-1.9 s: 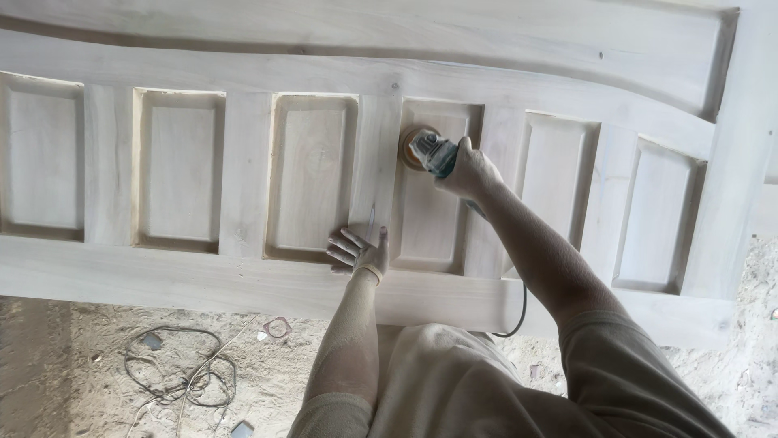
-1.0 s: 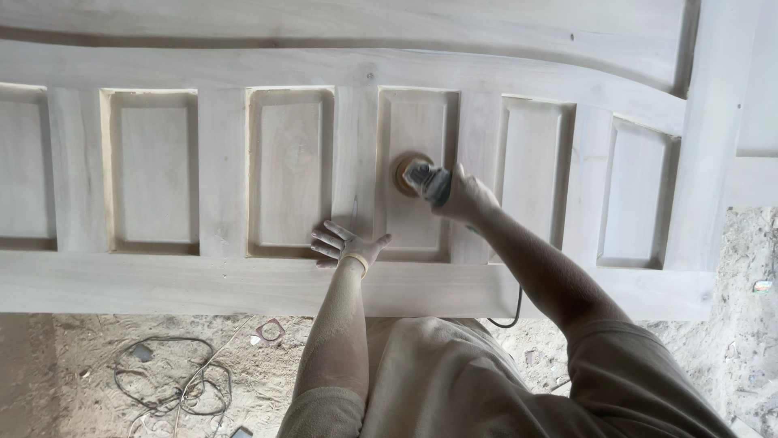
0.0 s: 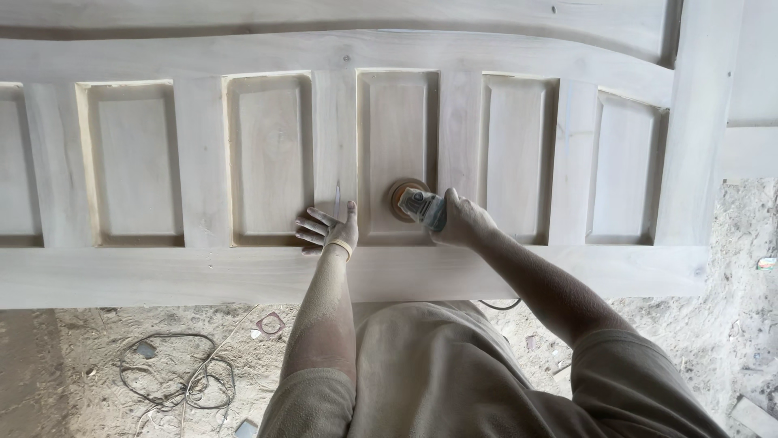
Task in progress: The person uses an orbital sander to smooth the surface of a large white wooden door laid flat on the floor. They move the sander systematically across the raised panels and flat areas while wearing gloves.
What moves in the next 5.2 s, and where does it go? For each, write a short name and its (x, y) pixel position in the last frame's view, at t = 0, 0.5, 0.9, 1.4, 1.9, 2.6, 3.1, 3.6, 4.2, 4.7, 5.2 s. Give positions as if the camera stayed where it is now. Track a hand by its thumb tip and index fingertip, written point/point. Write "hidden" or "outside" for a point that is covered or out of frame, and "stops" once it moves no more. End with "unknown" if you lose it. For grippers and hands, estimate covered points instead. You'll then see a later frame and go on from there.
teal corded sander with round orange disc: (429, 209) (435, 238) (383, 251) (386, 152) (368, 241) (370, 156) (379, 242) (383, 135) (371, 138) (376, 243) (368, 161)
left hand: (354, 202)/(306, 209) (374, 230)/(339, 199) (323, 253)/(288, 216) (322, 253)/(298, 212) (302, 219)/(283, 198) (307, 222)/(287, 201) (329, 221)/(281, 203) (341, 251)/(287, 211) (339, 250)/(288, 212) (309, 218)/(290, 206) (346, 254)/(294, 213)
right hand: (434, 231)/(449, 205) (435, 258)/(449, 225) (388, 276)/(398, 242) (376, 177)/(405, 159) (374, 263)/(386, 234) (363, 180)/(391, 157) (384, 263)/(398, 234) (379, 156)/(405, 130) (369, 160)/(391, 131) (383, 264)/(395, 237) (368, 184)/(387, 153)

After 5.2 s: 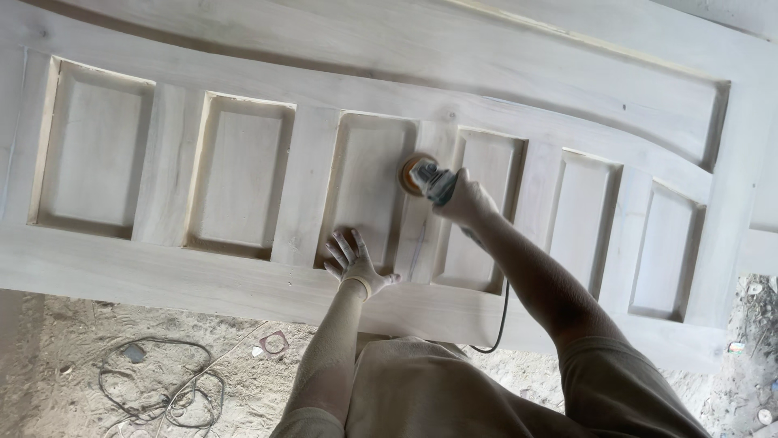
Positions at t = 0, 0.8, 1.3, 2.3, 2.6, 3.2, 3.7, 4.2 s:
teal corded sander with round orange disc: (440, 186) (446, 172) (437, 266) (443, 161) (437, 238) (444, 196) (468, 126) (449, 222)
left hand: (401, 275)/(352, 228) (383, 248)/(341, 216) (390, 251)/(342, 216) (387, 260)/(344, 218) (376, 230)/(347, 213) (405, 273)/(358, 227) (408, 276)/(363, 229) (394, 243)/(356, 223)
right hand: (438, 209)/(459, 181) (442, 195)/(466, 172) (442, 287)/(456, 262) (440, 185)/(462, 159) (443, 260)/(455, 231) (443, 220)/(464, 188) (453, 143)/(485, 128) (450, 247)/(470, 218)

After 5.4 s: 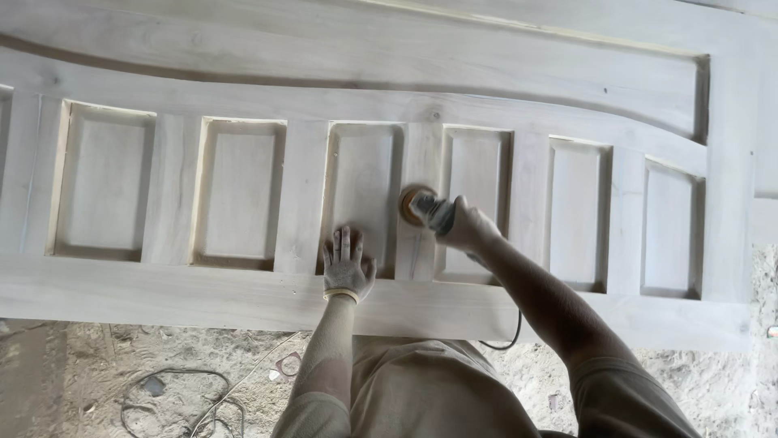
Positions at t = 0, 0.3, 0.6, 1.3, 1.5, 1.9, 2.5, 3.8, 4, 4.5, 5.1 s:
teal corded sander with round orange disc: (439, 214) (452, 145) (446, 170) (435, 267) (420, 241) (370, 252) (376, 212) (402, 200) (404, 167) (411, 219) (415, 163)
left hand: (373, 261)/(360, 233) (373, 261)/(360, 232) (369, 264)/(356, 234) (311, 256)/(275, 230) (312, 263)/(265, 235) (303, 275)/(262, 244) (302, 273)/(261, 239) (366, 237)/(308, 233) (374, 250)/(306, 229) (355, 229)/(297, 227) (363, 248)/(295, 224)
right hand: (441, 237)/(458, 213) (443, 163)/(473, 139) (438, 191)/(467, 165) (423, 293)/(450, 265) (408, 265)/(434, 234) (371, 277)/(383, 238) (367, 232)/(390, 203) (397, 225)/(420, 197) (397, 188)/(423, 162) (412, 242)/(430, 214) (410, 185)/(433, 160)

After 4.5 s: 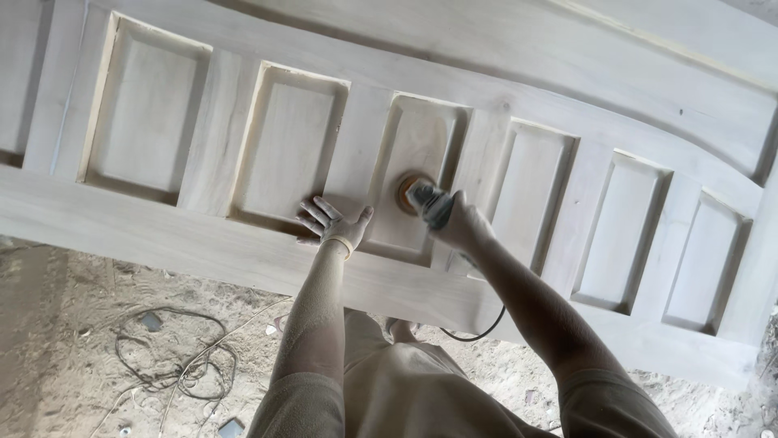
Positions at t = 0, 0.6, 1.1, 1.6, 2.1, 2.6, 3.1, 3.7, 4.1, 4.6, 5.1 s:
teal corded sander with round orange disc: (435, 207) (448, 150) (447, 162) (430, 241) (441, 183) (439, 188) (419, 239) (442, 137) (431, 210) (435, 184) (454, 134)
left hand: (372, 209)/(311, 197) (377, 229)/(311, 194) (370, 207)/(308, 189) (368, 198)/(308, 188) (364, 198)/(307, 190) (361, 199)/(306, 191) (360, 193)/(311, 188) (373, 201)/(319, 194) stops
right hand: (433, 231)/(454, 205) (440, 172)/(466, 150) (442, 186)/(466, 165) (434, 261)/(450, 229) (437, 207)/(458, 181) (436, 209)/(459, 185) (424, 259)/(436, 221) (437, 161)/(465, 135) (433, 235)/(449, 202) (436, 211)/(456, 174) (444, 161)/(476, 131)

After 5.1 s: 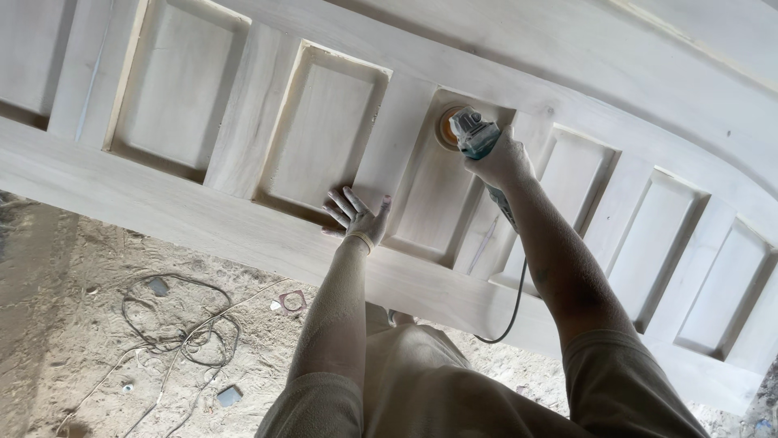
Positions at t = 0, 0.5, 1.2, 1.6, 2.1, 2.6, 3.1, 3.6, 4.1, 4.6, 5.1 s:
teal corded sander with round orange disc: (479, 139) (444, 220) (468, 165) (473, 151) (438, 231) (486, 147) (460, 211) (477, 173) (483, 193) (444, 273) (364, 278)
left hand: (390, 198)/(342, 188) (389, 192)/(345, 185) (393, 196)/(343, 185) (387, 197)/(341, 189) (388, 199)/(340, 189) (406, 238)/(343, 196) (390, 199)/(335, 183) (409, 214)/(344, 182) (405, 206)/(351, 190) (354, 261)/(330, 221) (292, 283)/(271, 244)
right hand: (467, 165)/(502, 138) (443, 243)/(465, 214) (463, 190)/(490, 162) (466, 179)/(497, 152) (441, 256)/(460, 225) (474, 170)/(506, 151) (458, 236)/(480, 209) (470, 198)/(498, 173) (475, 213)/(502, 191) (425, 297)/(460, 271) (362, 307)/(384, 271)

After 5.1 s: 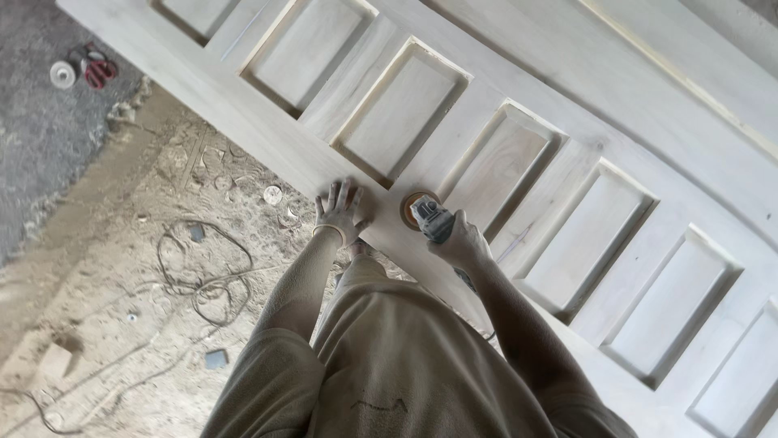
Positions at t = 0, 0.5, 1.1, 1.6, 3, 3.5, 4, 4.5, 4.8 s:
teal corded sander with round orange disc: (436, 224) (454, 184) (461, 156) (453, 184) (433, 197) (466, 150) (499, 94) (447, 187) (426, 212)
left hand: (370, 222)/(361, 187) (360, 198)/(341, 142) (358, 197)/(336, 143) (361, 192)/(340, 139) (378, 181)/(342, 150) (384, 202)/(342, 153) (386, 201)/(346, 155) (373, 181)/(345, 160) (382, 202)/(347, 171)
right hand: (430, 246)/(453, 223) (444, 203)/(472, 189) (448, 172)/(478, 164) (445, 202)/(469, 188) (426, 215)/(455, 200) (454, 168)/(484, 157) (481, 110)/(515, 104) (440, 207)/(468, 189) (424, 229)/(446, 212)

